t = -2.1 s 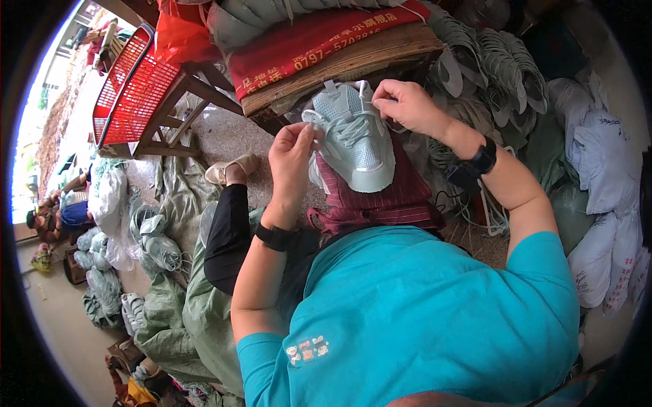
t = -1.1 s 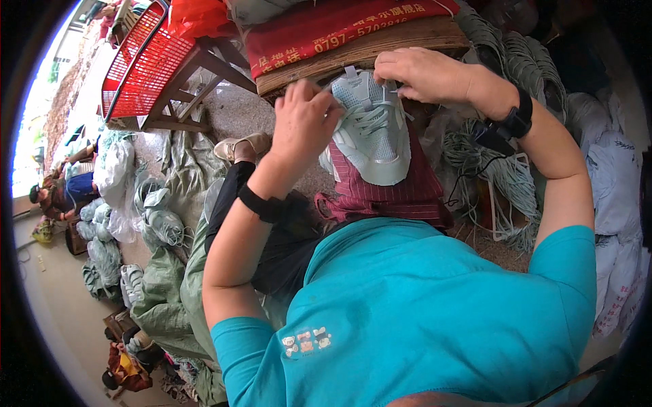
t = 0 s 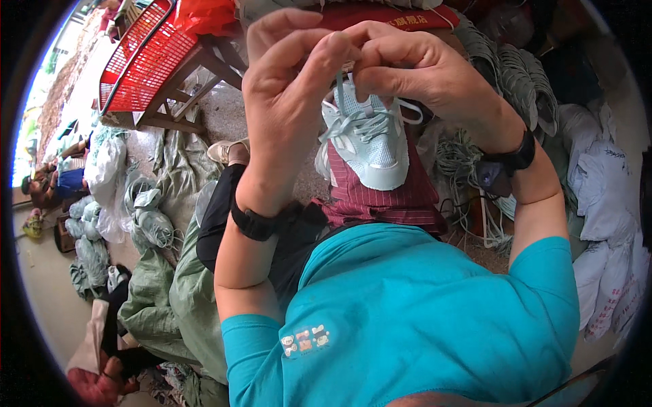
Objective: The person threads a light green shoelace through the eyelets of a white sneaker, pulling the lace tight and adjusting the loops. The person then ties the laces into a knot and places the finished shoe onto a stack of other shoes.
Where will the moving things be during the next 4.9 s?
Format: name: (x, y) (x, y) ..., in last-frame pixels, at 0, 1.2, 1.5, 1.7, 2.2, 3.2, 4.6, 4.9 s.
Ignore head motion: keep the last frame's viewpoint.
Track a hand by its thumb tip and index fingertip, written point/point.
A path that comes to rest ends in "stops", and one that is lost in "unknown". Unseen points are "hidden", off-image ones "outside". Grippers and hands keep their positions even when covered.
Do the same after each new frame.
pale mint sneaker upper: (371, 139) (371, 139) (371, 139) (371, 139) (371, 137) (372, 138) (390, 193) (393, 197)
pale mint sneaker upper: hidden hidden hidden hidden hidden hidden (382, 126) (396, 137)
left hand: (338, 42)/(345, 49) (275, 101)/(289, 102) (322, 115)/(331, 124) (325, 117)/(332, 129) (329, 110)/(326, 119) (334, 96)/(343, 105) (327, 107)/(336, 95) (346, 94)/(336, 58)
right hand: (363, 81)/(354, 91) (401, 80)/(396, 79) (395, 91)/(397, 87) (394, 88)/(396, 83) (391, 91)/(381, 80) (372, 60)/(365, 67) (404, 100)/(392, 83) (426, 61)/(416, 51)

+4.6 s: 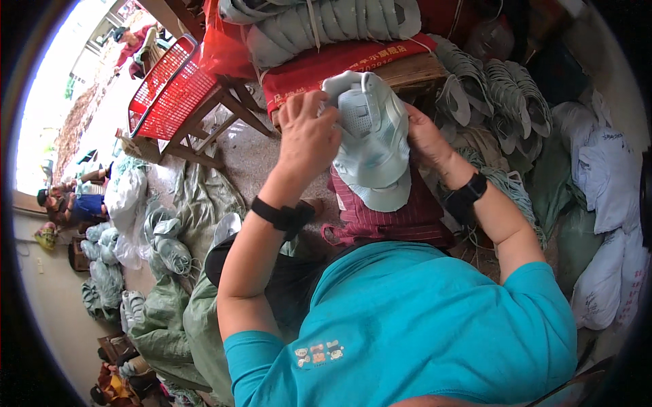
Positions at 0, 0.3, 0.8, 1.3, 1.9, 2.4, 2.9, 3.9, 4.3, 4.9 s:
pale mint sneaker upper: (369, 135) (373, 137) (370, 155) (369, 149) (367, 148) (368, 149) (367, 150) (367, 142) stops
light green shoelace: hidden hidden hidden hidden hidden hidden hidden (470, 176) (401, 161) (396, 168)
left hand: (328, 129)/(334, 118) (340, 115)/(330, 87) (368, 140)/(332, 109) (380, 166)/(316, 120) (378, 163)/(315, 122) (377, 162)/(316, 122) (375, 161)/(318, 121) (352, 165)/(339, 133) (397, 174)/(397, 140) (376, 167)/(387, 171)
right hand: (392, 119)/(382, 106) (407, 83)/(399, 76) (371, 125)/(377, 95) (429, 181)/(435, 170) (472, 184)/(476, 186) (477, 189)/(479, 189) (469, 180)/(469, 179) (467, 173)/(470, 173) (426, 181)/(418, 173) (416, 169)/(412, 162)

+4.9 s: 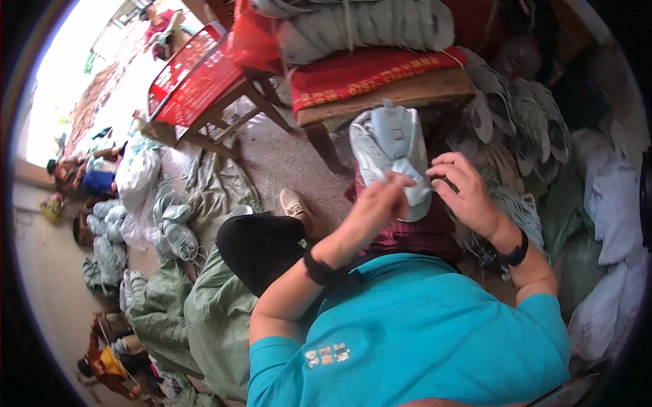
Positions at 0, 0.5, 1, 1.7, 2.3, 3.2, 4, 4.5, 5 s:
light green shoelace: (420, 183) (416, 185) (415, 151) (405, 156) (404, 159) (401, 157) (408, 158) (404, 156) (401, 158)
left hand: (400, 180)/(410, 184) (424, 197)/(426, 207) (391, 172)/(386, 158) (395, 174)/(395, 156) stops
right hand: (438, 186)/(435, 178) (420, 161)/(405, 169) (424, 155)/(419, 153) (415, 157)/(416, 149) (413, 160)/(413, 152) (410, 159)/(410, 153) (417, 158)/(419, 152) (413, 157)/(410, 150) (406, 157)/(405, 150)

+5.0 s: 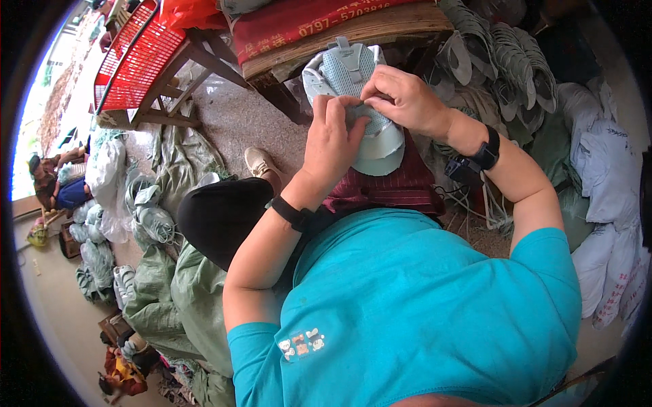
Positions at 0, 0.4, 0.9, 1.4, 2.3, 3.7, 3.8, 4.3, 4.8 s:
light green shoelace: (366, 103) (362, 111) (372, 102) (366, 106) (347, 103) (362, 101) (361, 100) (365, 100) (367, 100)
left hand: (365, 121)/(353, 101) (364, 119)/(351, 100) (364, 121)/(348, 101) (362, 121)/(351, 108) (122, 213)/(123, 206) (342, 113)/(342, 125) (338, 114)/(338, 125) (336, 107)/(336, 121) (341, 106)/(345, 119)
right hand: (372, 101)/(370, 93) (365, 108)/(367, 98) (378, 103)/(382, 95) (373, 109)/(372, 99) (451, 94)/(449, 92) (389, 85)/(384, 92) (388, 87)/(384, 97) (387, 91)/(387, 107) (384, 95)/(392, 108)

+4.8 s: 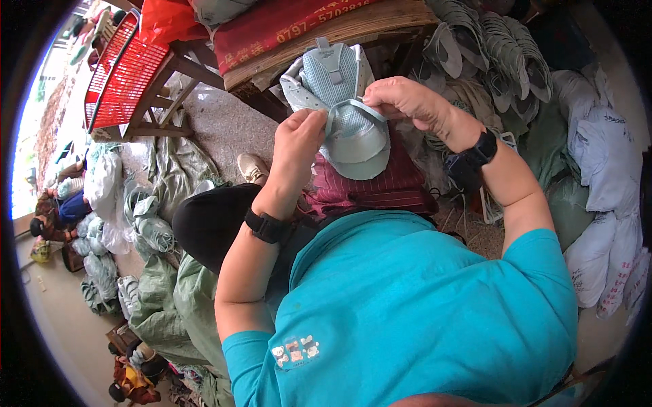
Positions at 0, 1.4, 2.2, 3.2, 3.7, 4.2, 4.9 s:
light green shoelace: (349, 103) (350, 101) (349, 103) (322, 103) (313, 109) (334, 90) (359, 73)
left hand: (323, 111)/(328, 123) (319, 117)/(319, 93) (326, 108)/(318, 105) (320, 118)/(312, 108) (313, 116)/(305, 107) (329, 70)/(322, 80) (351, 94)/(347, 73)
right hand: (366, 96)/(375, 109) (373, 97)/(356, 81) (367, 101)/(354, 85) (332, 99)/(325, 94) (321, 105)/(319, 100) (343, 82)/(339, 66) (365, 100)/(352, 81)

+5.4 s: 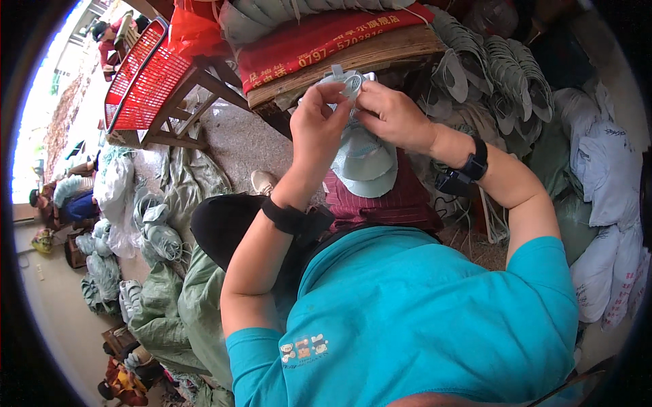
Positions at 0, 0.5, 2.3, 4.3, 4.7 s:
light green shoelace: (351, 85) (350, 94) (394, 189) (359, 116) (351, 120)
left hand: (346, 103)/(341, 91) (335, 86)/(337, 72) (400, 210)/(391, 231) (161, 165)/(161, 167) (163, 182)/(163, 174)
right hand: (357, 113)/(360, 107) (361, 80)/(348, 79) unknown

